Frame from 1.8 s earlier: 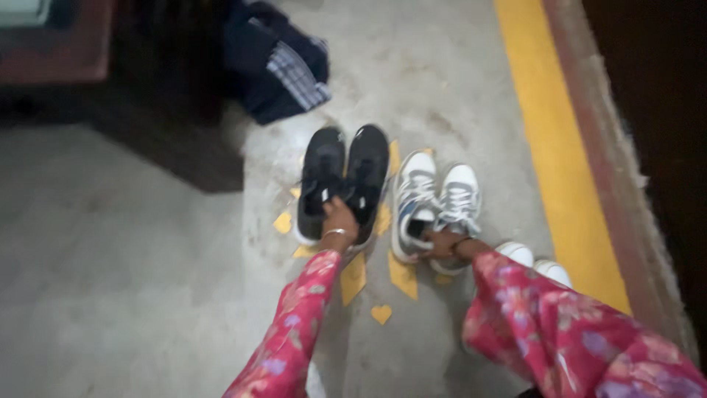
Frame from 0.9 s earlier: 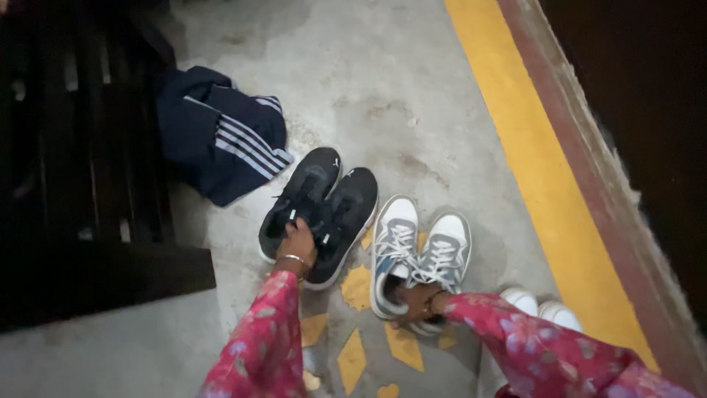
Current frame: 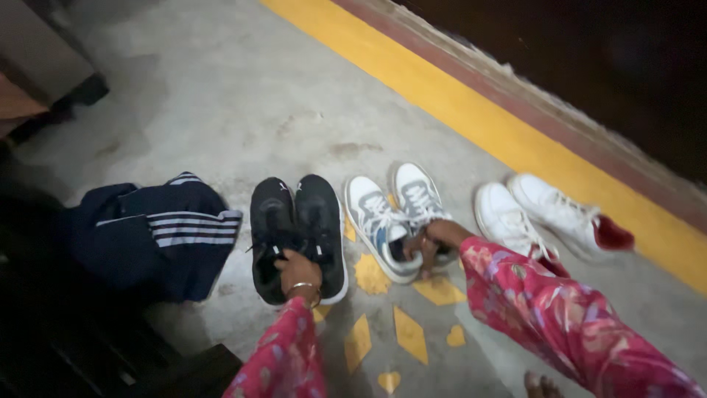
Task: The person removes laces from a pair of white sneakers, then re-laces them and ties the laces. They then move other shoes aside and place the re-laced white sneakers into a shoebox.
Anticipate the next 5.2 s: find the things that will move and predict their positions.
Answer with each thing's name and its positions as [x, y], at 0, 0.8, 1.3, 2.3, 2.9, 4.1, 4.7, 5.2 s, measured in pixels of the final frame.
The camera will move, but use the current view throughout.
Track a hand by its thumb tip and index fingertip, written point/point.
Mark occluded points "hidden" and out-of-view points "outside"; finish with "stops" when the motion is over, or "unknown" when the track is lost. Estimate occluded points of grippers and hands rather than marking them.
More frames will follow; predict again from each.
pair of black sneakers: [298, 237] [310, 247] [306, 268] [319, 321] [319, 320] [299, 295] [304, 361] [302, 354]
pair of grey, white and blue sneakers: [398, 219] [406, 244] [401, 252] [403, 331] stops
pair of white sneakers with red lining: [544, 223] [544, 223] [544, 223] [544, 223] [539, 249] [506, 281] [493, 320] [494, 325]
left hand: [308, 262]/[286, 253] [309, 280]/[296, 266] [318, 300]/[297, 295] [327, 343]/[311, 352] [326, 339]/[310, 346] [309, 303]/[305, 304] [328, 377]/[316, 381] [328, 374]/[317, 378]
right hand: [433, 273]/[415, 258] [374, 290]/[383, 266] [380, 302]/[385, 285] [546, 262]/[597, 215] [524, 270]/[529, 240] [503, 293]/[499, 271] [491, 351]/[486, 317] [359, 378]/[354, 340]

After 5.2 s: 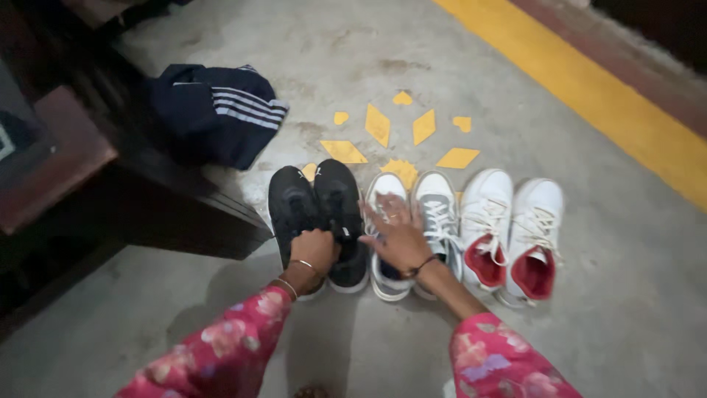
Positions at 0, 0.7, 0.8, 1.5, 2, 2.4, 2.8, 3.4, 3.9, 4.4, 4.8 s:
pair of black sneakers: [318, 224] [320, 219] [319, 220] [314, 239] outside outside outside outside outside outside outside
left hand: [337, 246]/[328, 250] [334, 252]/[320, 261] [336, 256]/[321, 258] [345, 286]/[326, 262] outside outside outside outside outside outside [160, 343]/[173, 331]
right hand: [362, 238]/[363, 199] [358, 240]/[359, 208] [358, 239]/[359, 208] [353, 247]/[353, 226] [200, 348]/[184, 320] [82, 393]/[61, 368] outside/[21, 397] outside [27, 388]/[6, 363] [102, 358]/[72, 345] [271, 282]/[261, 261]

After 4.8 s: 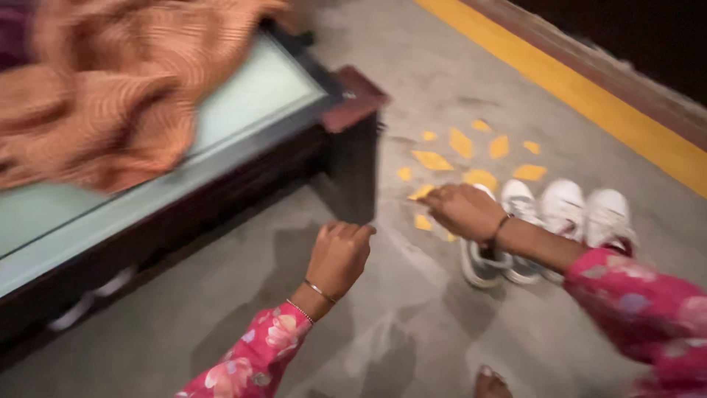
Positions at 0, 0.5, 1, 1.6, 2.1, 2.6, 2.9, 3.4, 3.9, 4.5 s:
pair of grey, white and blue sneakers: [500, 235] [509, 217] [493, 216] [457, 239] [435, 245] [376, 285] [218, 368] outside outside outside
left hand: [364, 241]/[373, 233] [502, 272]/[515, 259] [480, 282]/[496, 265] [434, 277]/[447, 272] [425, 305]/[430, 278] [365, 342]/[363, 313] outside outside outside outside
right hand: [434, 213]/[422, 200] [535, 250]/[532, 225] [512, 257]/[495, 225] [475, 291]/[482, 255] [462, 288]/[466, 263] [432, 282]/[435, 281] [323, 272]/[317, 269] [77, 359]/[39, 374] [71, 357]/[69, 346] outside

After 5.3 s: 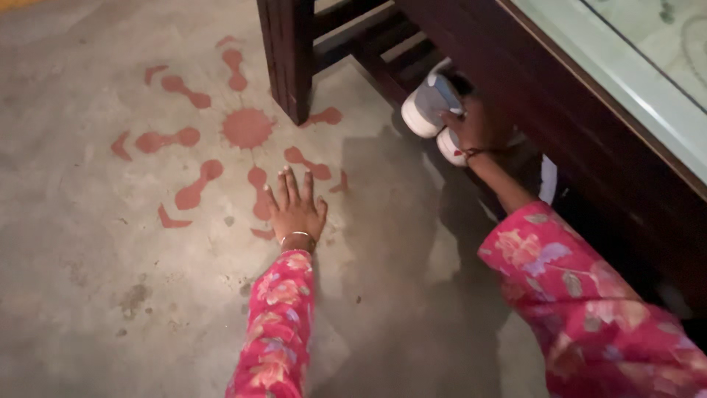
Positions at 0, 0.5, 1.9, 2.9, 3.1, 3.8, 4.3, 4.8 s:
pair of black sneakers: [569, 188] [569, 188] [569, 188] [592, 231] [548, 212] [484, 143] [472, 132] [485, 120]
pair of grey, white and blue sneakers: [446, 114] [405, 46] [414, 60] stops
left hand: [321, 200]/[306, 170] [322, 198]/[306, 169] [324, 198]/[307, 169] [355, 214]/[348, 189] stops
right hand: [439, 115]/[456, 109] [408, 51]/[424, 35] [462, 210]/[490, 175] [569, 224]/[589, 209] [529, 215]/[542, 205] [469, 178]/[540, 178] [440, 149]/[470, 122] [491, 144]/[533, 135]

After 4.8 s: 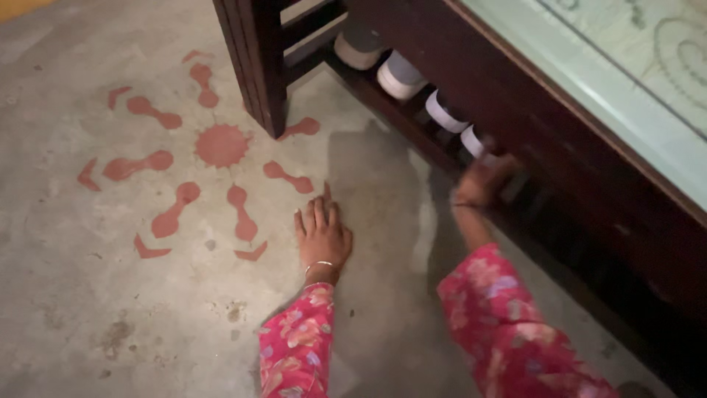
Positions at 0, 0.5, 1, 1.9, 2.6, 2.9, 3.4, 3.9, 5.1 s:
left hand: [342, 228]/[331, 202] [343, 228]/[333, 202] [343, 227]/[330, 201] [645, 351]/outside outside outside outside outside outside
right hand: [472, 144]/[513, 133] [516, 110]/[549, 94] [475, 162]/[509, 136] outside/[612, 375] outside outside outside outside outside

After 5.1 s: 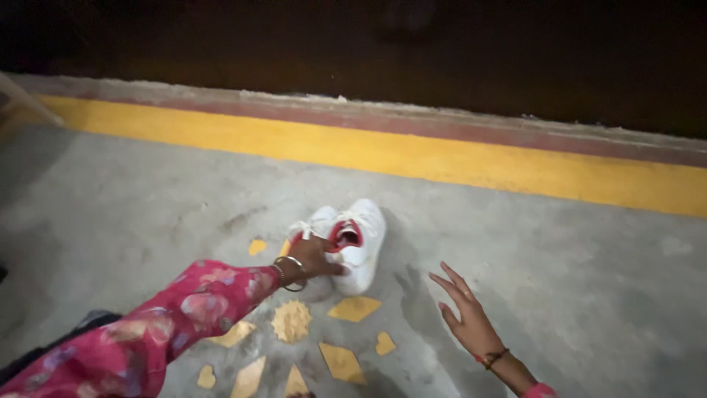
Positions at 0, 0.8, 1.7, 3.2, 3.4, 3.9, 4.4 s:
pair of white sneakers with red lining: [340, 243] [202, 177] [150, 165] [144, 104] [151, 103] [111, 66] [111, 66]
dark brown cupboard door: [486, 53] [486, 53] hidden outside outside outside [345, 7]
left hand: [344, 275]/[334, 251] [230, 210]/[220, 200] [184, 198]/[177, 194] [200, 140]/[197, 134] [203, 147]/[201, 140] [233, 86]/[240, 79] [234, 30]/[243, 22]
right hand: [440, 307]/[430, 276] [333, 144]/[327, 113] unknown

